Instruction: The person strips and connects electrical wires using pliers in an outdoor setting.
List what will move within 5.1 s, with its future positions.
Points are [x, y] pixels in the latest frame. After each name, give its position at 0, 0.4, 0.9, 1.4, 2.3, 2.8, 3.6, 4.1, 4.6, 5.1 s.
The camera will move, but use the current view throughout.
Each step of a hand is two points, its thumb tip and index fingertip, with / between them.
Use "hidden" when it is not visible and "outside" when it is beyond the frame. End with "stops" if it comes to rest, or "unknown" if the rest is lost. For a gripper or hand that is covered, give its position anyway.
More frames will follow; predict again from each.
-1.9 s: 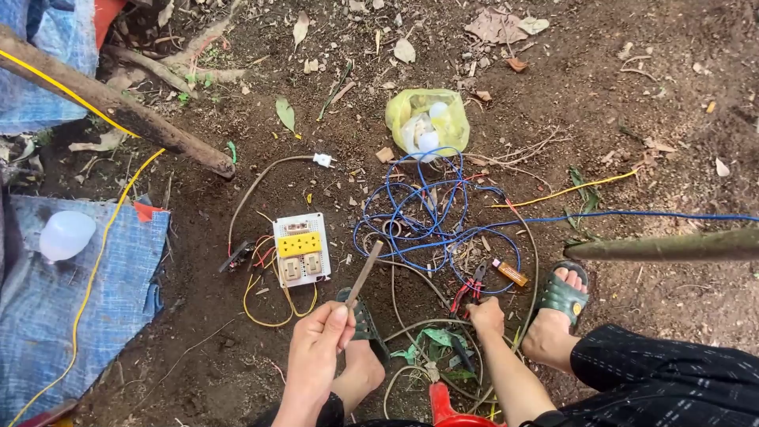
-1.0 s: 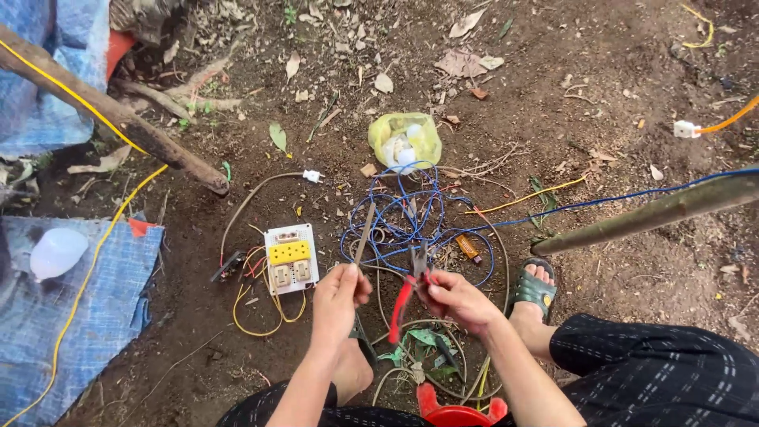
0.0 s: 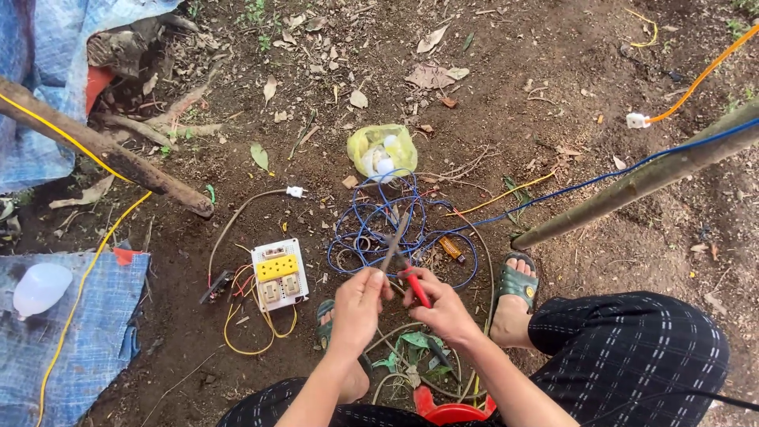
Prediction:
red-handled pliers: [410, 278] [431, 291] [426, 300] [421, 316] [423, 315] [420, 329] [414, 323] [408, 324] [412, 344] [409, 327]
grey-brown sheathed cable: [389, 257] [387, 269] [394, 286] [401, 307] [402, 301] [406, 319] [403, 310] [399, 306] [401, 325] [398, 312]
left hand: [378, 275]/[390, 290] [373, 288]/[380, 303] [381, 301]/[385, 316] [382, 319]/[389, 329] [392, 318]/[402, 323] [402, 338]/[398, 327] [402, 329]/[403, 327] [407, 327]/[399, 324] [408, 347]/[399, 350] [403, 332]/[391, 339]
right hand: [412, 314]/[408, 309] [444, 327]/[418, 298] [435, 319]/[423, 307] [434, 334]/[420, 312] [437, 331]/[420, 307] [438, 338]/[421, 321] [424, 336]/[410, 320] [419, 338]/[403, 317] [427, 379]/[407, 373] [416, 353]/[407, 340]

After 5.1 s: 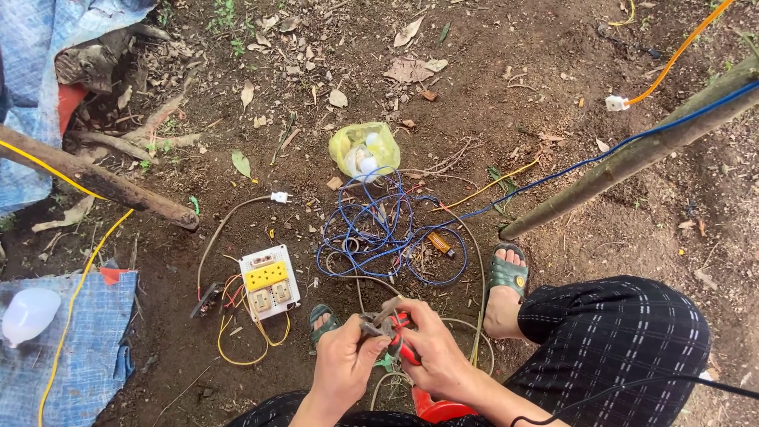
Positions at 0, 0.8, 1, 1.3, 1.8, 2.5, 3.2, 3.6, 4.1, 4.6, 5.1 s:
red-handled pliers: [395, 332] [395, 329] [394, 336] [396, 327] [399, 327] [436, 290] [429, 298] [432, 311] [427, 313] stops
grey-brown sheathed cable: [382, 318] [383, 308] [383, 307] [381, 295] [374, 291] [389, 296] [392, 318] [386, 326] [384, 327] [389, 324] [385, 331]
left hand: [387, 338]/[376, 346] [386, 333]/[388, 332] [388, 333]/[388, 334] [390, 323]/[373, 337] [386, 320]/[375, 329] [373, 320]/[381, 304] [374, 328]/[383, 319] [378, 331]/[389, 324] [378, 333]/[390, 323] [373, 338]/[387, 330] [374, 340]/[388, 332]
right hand: [403, 358]/[393, 345] [418, 369]/[379, 329] [415, 382]/[376, 328] [418, 363]/[385, 330] [418, 376]/[378, 334] [453, 289]/[431, 267] [452, 288]/[450, 281] [455, 310]/[455, 305] [448, 311]/[433, 300] [442, 308]/[432, 293] [445, 306]/[444, 298]

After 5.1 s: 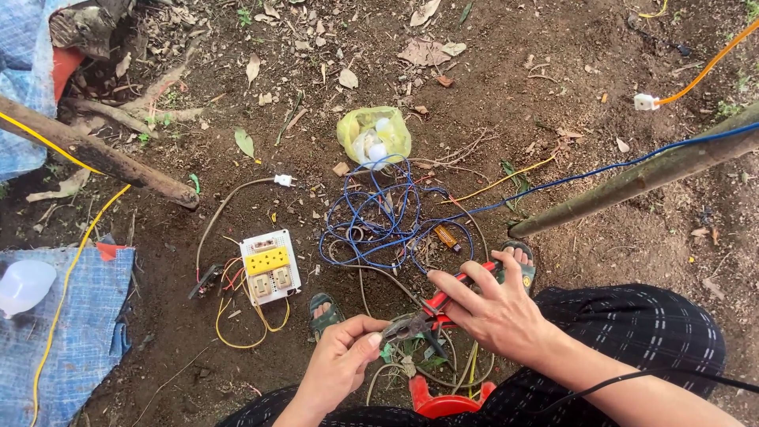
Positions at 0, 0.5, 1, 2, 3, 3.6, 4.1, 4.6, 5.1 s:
red-handled pliers: [431, 314] [432, 321] [430, 331] [414, 304] [372, 253] [408, 278] [413, 299] [410, 312] [415, 326]
grey-brown sheathed cable: [390, 330] [374, 340] [377, 345] [368, 309] [338, 250] [348, 288] [383, 299] [376, 316] [389, 333]
left hand: [378, 339]/[393, 331] [391, 359]/[391, 338] [400, 356]/[382, 354] [404, 308]/[387, 318] [361, 242]/[344, 268] [383, 310]/[360, 315] [401, 344]/[382, 344] [385, 347]/[381, 346] [397, 371]/[371, 375]
right hand: [454, 308]/[453, 301] [458, 313]/[460, 307] [455, 314]/[443, 293] [436, 320]/[423, 292] [391, 285]/[379, 255] [430, 302]/[416, 284] [439, 297]/[429, 290] [440, 302]/[433, 298] [442, 311]/[443, 309]

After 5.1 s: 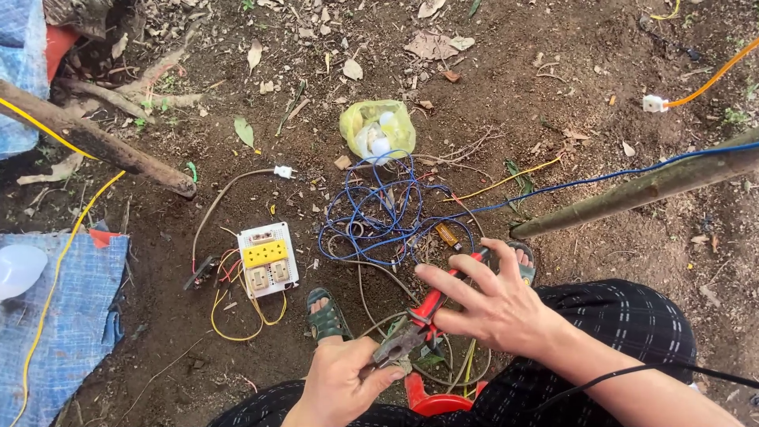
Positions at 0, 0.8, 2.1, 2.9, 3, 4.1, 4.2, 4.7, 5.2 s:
red-handled pliers: [420, 326] [426, 342] [435, 208] [446, 266] [434, 279] [451, 280] [446, 294] [434, 298] [436, 308]
grey-brown sheathed cable: [393, 332] [387, 353] [431, 335] [354, 279] [353, 281] [373, 281] [378, 286] [388, 315] [388, 328]
left hand: [400, 371]/[374, 374] [408, 371]/[377, 378] [449, 329]/[424, 349] [366, 303]/[377, 276] [376, 311]/[377, 280] [372, 305]/[382, 279] [373, 311]/[385, 288] [379, 338]/[400, 313] [385, 343]/[407, 327]
right hand: [447, 312]/[448, 310] [445, 318]/[430, 299] [463, 241]/[438, 208] [473, 318]/[426, 272] [466, 326]/[421, 275] [470, 332]/[437, 303] [466, 310]/[448, 287] [470, 297]/[446, 282] [476, 304]/[459, 294]

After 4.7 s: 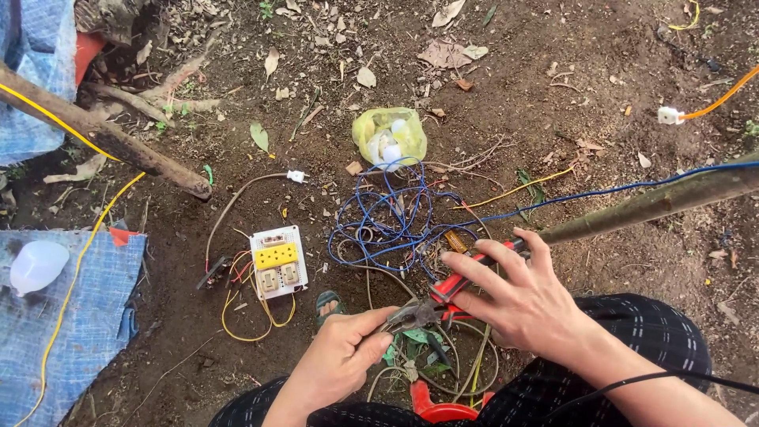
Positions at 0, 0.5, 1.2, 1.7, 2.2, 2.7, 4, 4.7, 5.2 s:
red-handled pliers: [440, 304] [442, 314] [442, 316] [441, 321] [434, 304] [420, 264] [438, 171] [429, 258] [426, 288]
grey-brown sheathed cable: [394, 318] [394, 332] [380, 343] [382, 342] [379, 308] [375, 270] [368, 223] [374, 261] [372, 316]
left hand: [384, 340]/[406, 317] [389, 346]/[413, 332] [408, 356]/[417, 327] [410, 351]/[414, 324] [417, 314]/[392, 327] [402, 265]/[383, 294] [379, 235]/[393, 233] [373, 282]/[389, 249] [389, 342]/[401, 310]
right hand: [477, 304]/[453, 288] [482, 311]/[466, 300] [472, 315]/[467, 301] [480, 311]/[483, 309] [456, 302]/[447, 270] [445, 272]/[443, 242] [447, 202]/[460, 162] [465, 269]/[445, 253] [464, 290]/[441, 276]

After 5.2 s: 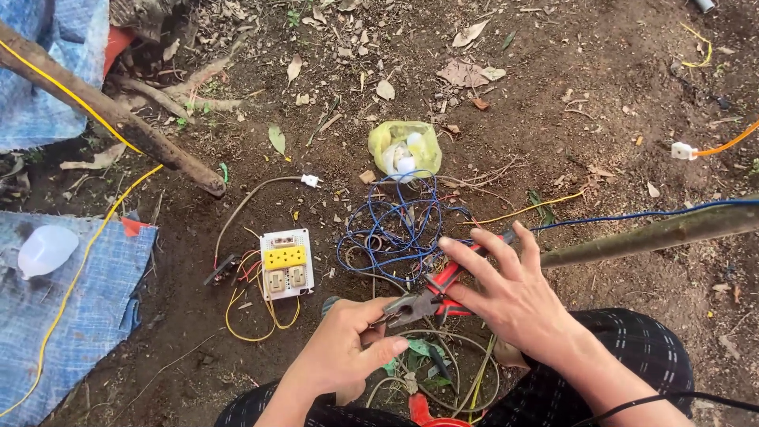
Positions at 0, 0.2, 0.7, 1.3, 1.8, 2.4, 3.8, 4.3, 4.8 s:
red-handled pliers: [435, 297] [450, 277] [440, 301] [437, 317] [438, 325] [449, 340] [441, 308] [423, 264] [425, 226]
grey-brown sheathed cable: [382, 319] [380, 307] [390, 320] [381, 341] [381, 346] [391, 357] [394, 317] [390, 269] [403, 226]
left hand: [398, 346]/[410, 316] [384, 329]/[399, 305] [379, 340]/[400, 331] [407, 356]/[409, 335] [412, 354]/[413, 341] [426, 366]/[385, 369] [430, 318]/[399, 334] [415, 262]/[394, 292] [423, 219]/[423, 252]
right hand: [472, 301]/[451, 286] [491, 275]/[448, 258] [477, 301]/[445, 287] [474, 310]/[444, 296] [469, 313]/[464, 311] [475, 322]/[467, 299] [459, 318]/[447, 287] [446, 291]/[437, 268] [433, 255]/[424, 226]

